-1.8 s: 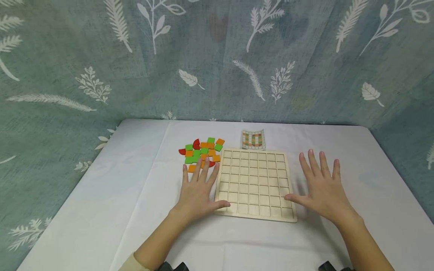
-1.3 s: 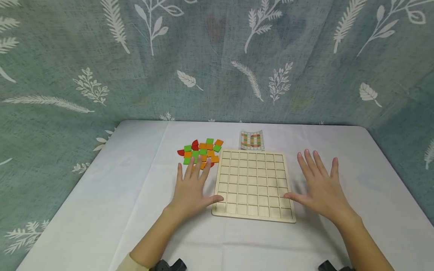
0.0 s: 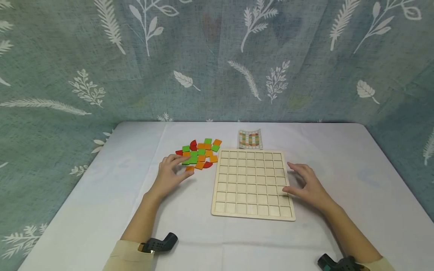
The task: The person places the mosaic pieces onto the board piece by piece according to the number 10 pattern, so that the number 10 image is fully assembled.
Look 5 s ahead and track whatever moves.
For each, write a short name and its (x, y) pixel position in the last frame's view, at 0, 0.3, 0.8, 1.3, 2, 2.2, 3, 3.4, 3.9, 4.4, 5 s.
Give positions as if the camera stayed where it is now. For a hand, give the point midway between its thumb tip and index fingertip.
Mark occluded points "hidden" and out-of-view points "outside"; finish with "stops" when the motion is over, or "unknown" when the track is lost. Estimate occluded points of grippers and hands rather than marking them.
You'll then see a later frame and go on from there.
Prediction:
orange square tile: (190, 169) (191, 170) (190, 171) (200, 167) (218, 160) (221, 159) (225, 161) stops
left hand: (185, 166) (184, 168) (183, 170) (194, 166) (211, 159) (214, 160) (217, 160) (211, 159) (195, 162) (192, 166) (189, 168)

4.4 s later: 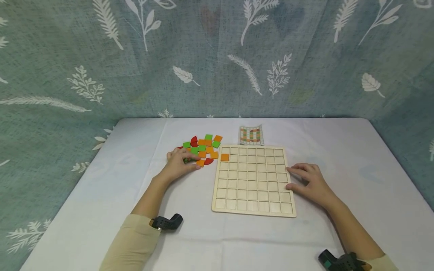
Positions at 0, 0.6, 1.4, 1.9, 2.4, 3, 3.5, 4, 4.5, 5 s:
orange square tile: (200, 163) (198, 164) (219, 165) (229, 165) (234, 165) stops
left hand: (192, 163) (190, 165) (209, 165) (220, 166) (226, 165) (213, 157) (193, 157) (185, 157) (185, 158) (186, 162)

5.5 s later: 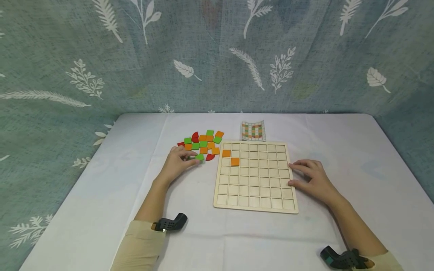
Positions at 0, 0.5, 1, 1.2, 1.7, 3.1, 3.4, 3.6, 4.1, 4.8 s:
green square tile: (199, 157) (214, 155) (224, 153) (227, 154) (235, 154) stops
green square tile: (186, 154) (186, 154) (186, 154) (186, 154) (186, 154) (186, 155) (186, 156) (188, 157) (193, 160) (202, 161)
left hand: (192, 158) (205, 156) (216, 154) (217, 154) (225, 152) (181, 154) (176, 156) (178, 156) (183, 160) (195, 163)

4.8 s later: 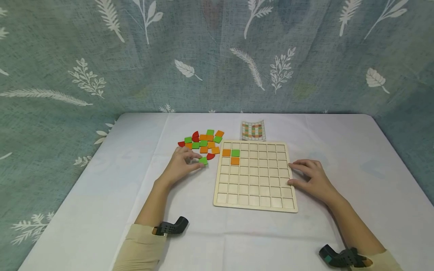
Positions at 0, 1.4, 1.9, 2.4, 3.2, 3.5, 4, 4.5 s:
green square tile: (203, 160) (234, 169) stops
orange square tile: (203, 150) (203, 150) (203, 150) (204, 150) (204, 151) (202, 152) (200, 156) (209, 163)
left hand: (195, 162) (225, 169) (224, 167) (211, 158) (196, 151) (195, 153) (192, 157) (200, 165)

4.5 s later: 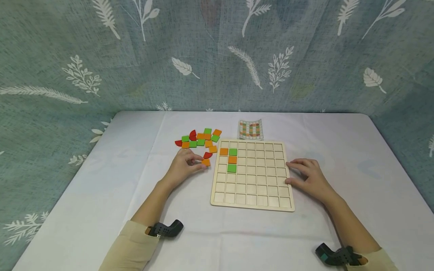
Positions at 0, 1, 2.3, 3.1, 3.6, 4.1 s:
orange square tile: (206, 162) (230, 178) stops
red quarter-circle tile: (207, 155) (207, 155) (207, 155) (211, 162) (210, 164) (221, 168)
left hand: (197, 164) (222, 179) (201, 153) (204, 161) (205, 164) (217, 170)

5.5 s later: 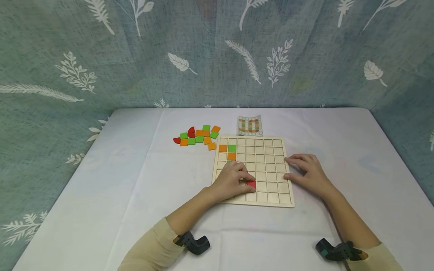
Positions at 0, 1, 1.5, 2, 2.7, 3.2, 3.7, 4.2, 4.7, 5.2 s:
orange square tile: (212, 146) (212, 146) (212, 146) (211, 148) (208, 161) (215, 174) (220, 184) stops
left hand: (246, 186) (217, 155) (205, 146) (204, 148) (200, 162) (208, 175) (213, 184) (207, 170) (199, 149) (199, 140)

